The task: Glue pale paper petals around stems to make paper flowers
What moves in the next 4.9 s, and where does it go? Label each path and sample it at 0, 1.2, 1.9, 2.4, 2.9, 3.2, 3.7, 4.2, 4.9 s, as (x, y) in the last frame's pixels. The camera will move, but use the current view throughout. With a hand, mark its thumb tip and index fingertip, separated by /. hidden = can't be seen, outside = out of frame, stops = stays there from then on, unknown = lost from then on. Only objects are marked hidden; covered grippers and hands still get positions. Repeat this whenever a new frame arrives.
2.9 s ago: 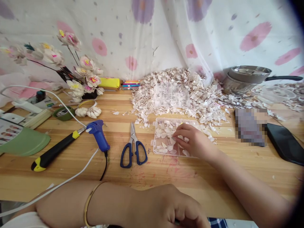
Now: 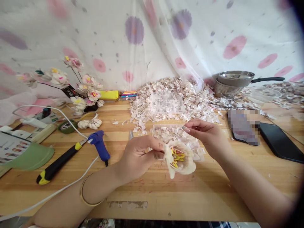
pale paper flower with yellow stamens on a brown stem: (179, 158) (187, 169) (181, 159) (182, 157) (178, 163) (181, 164) (181, 162) (183, 161) (184, 163)
pale paper petal: hidden (196, 156) (185, 154) (188, 152) hidden hidden hidden hidden (193, 145)
left hand: (166, 154)/(160, 157) (162, 148)/(161, 154) (154, 146)/(155, 150) (156, 140)/(160, 146) (168, 161)/(162, 160) (169, 155)/(165, 159) (169, 155)/(164, 158) (166, 150)/(166, 153) (156, 145)/(156, 150)
right hand: (184, 129)/(186, 128) (208, 157)/(206, 157) (196, 156)/(193, 157) (199, 158)/(200, 154) (203, 155)/(193, 138) (211, 193)/(184, 143) (218, 186)/(184, 148) (218, 174)/(185, 149) (212, 155)/(208, 149)

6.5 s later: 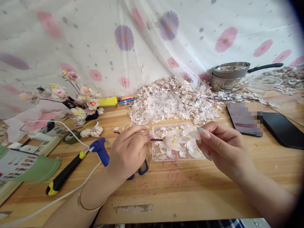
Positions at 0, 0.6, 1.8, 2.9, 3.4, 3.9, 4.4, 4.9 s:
pale paper flower with yellow stamens on a brown stem: (173, 141) (159, 152) (170, 134) (172, 136) (172, 137) (178, 148) (175, 143) (178, 151)
pale paper petal: (195, 134) (193, 136) (185, 140) (177, 139) (177, 138) (194, 131) (193, 132) (180, 147)
left hand: (148, 137)/(152, 141) (149, 137)/(146, 142) (150, 144)/(150, 151) (150, 145)/(151, 153) (151, 145)/(152, 153) (158, 147)/(156, 154) (171, 156)/(156, 158) (153, 145)/(160, 152)
right hand: (202, 132)/(204, 142) (200, 133)/(201, 143) (190, 138)/(192, 144) (180, 137)/(184, 145) (179, 136)/(184, 143) (198, 125)/(195, 134) (196, 126)/(194, 136) (186, 148)/(178, 137)

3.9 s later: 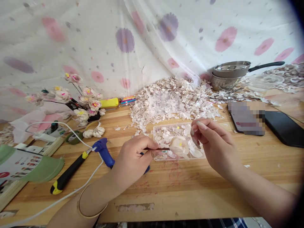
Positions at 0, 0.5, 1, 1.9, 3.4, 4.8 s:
pale paper flower with yellow stamens on a brown stem: (179, 147) (175, 141) (178, 149) (166, 132) (159, 120) (154, 115)
pale paper petal: (194, 130) (193, 131) (180, 146) hidden hidden hidden
left hand: (159, 146)/(157, 152) (171, 154)/(157, 156) (154, 144)/(161, 151) (150, 136)/(149, 139) (145, 130)/(140, 133) (143, 128)/(138, 132)
right hand: (198, 124)/(195, 133) (196, 125)/(194, 135) (186, 146)/(178, 135) (174, 149)/(175, 152) (169, 140)/(161, 139) (161, 129)/(162, 132)

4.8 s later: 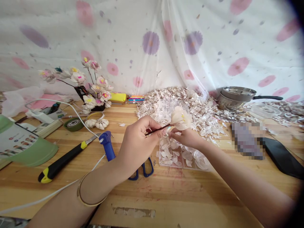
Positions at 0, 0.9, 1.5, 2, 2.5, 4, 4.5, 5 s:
pale paper flower with yellow stamens on a brown stem: (180, 119) (181, 123) (183, 126) (181, 124) (164, 107) (167, 114) stops
left hand: (165, 129)/(160, 132) (166, 131)/(163, 133) (168, 133)/(165, 135) (168, 132)/(163, 134) (166, 122)/(161, 129) (174, 140)/(161, 135) stops
right hand: (169, 134)/(169, 137) (170, 141)/(167, 141) (170, 147)/(166, 146) (171, 147)/(167, 148) (172, 138)/(170, 139) (177, 138)/(179, 142) (177, 139)/(177, 144) (186, 140)/(180, 141)

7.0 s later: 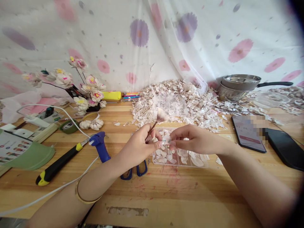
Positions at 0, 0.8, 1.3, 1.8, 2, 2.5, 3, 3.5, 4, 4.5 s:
pale paper flower with yellow stamens on a brown stem: (161, 116) (161, 116) (161, 116) (160, 116) (160, 115) (162, 116) (168, 152) (177, 153) (176, 145) (176, 143)
pale paper petal: (166, 141) (166, 141) (166, 140) (166, 139) (166, 139) (177, 127) (197, 126) (180, 140) (182, 137) (181, 134)
left hand: (163, 143)/(152, 139) (163, 143)/(152, 139) (163, 143)/(152, 139) (162, 142)/(151, 138) (162, 141)/(151, 139) (154, 125)/(163, 135) (163, 144)/(164, 154) (167, 148)/(171, 154) (167, 145)/(168, 153) (168, 144)/(167, 153)
right hand: (170, 145)/(170, 152) (169, 141)/(166, 142) (168, 143)/(164, 142) (170, 136)/(165, 136) (166, 140)/(163, 139) (179, 129)/(177, 125) (204, 128)/(196, 126) (187, 143)/(177, 141) (188, 137)/(177, 136) (186, 133)/(175, 136)

